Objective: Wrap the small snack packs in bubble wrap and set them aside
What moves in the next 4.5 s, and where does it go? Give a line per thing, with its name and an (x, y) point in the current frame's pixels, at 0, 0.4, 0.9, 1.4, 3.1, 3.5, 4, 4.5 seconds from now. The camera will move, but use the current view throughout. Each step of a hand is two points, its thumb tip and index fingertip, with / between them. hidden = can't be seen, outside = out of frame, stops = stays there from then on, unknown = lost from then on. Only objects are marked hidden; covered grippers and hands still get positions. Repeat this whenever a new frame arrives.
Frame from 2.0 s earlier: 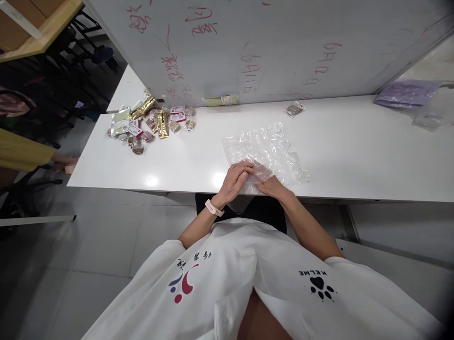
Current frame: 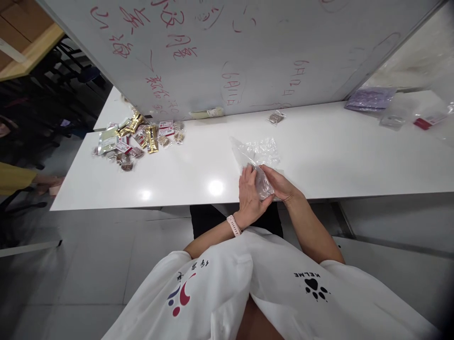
clear bubble wrap: (258, 167) (262, 165) (266, 169) (270, 170) (271, 167) (261, 166) (258, 169) (268, 178)
left hand: (274, 194)/(257, 170) (263, 194)/(267, 174) (265, 195)/(274, 177) (263, 196)/(262, 176) (266, 167)/(249, 172) (254, 158)/(245, 148) (253, 165)/(247, 153) (266, 173)/(261, 154)
right hand: (261, 165)/(248, 170) (256, 164)/(252, 169) (265, 147)/(272, 151) (264, 176)/(257, 169) (297, 166)/(295, 153) (251, 182)/(256, 162) (260, 180)/(255, 163) (273, 178)/(269, 179)

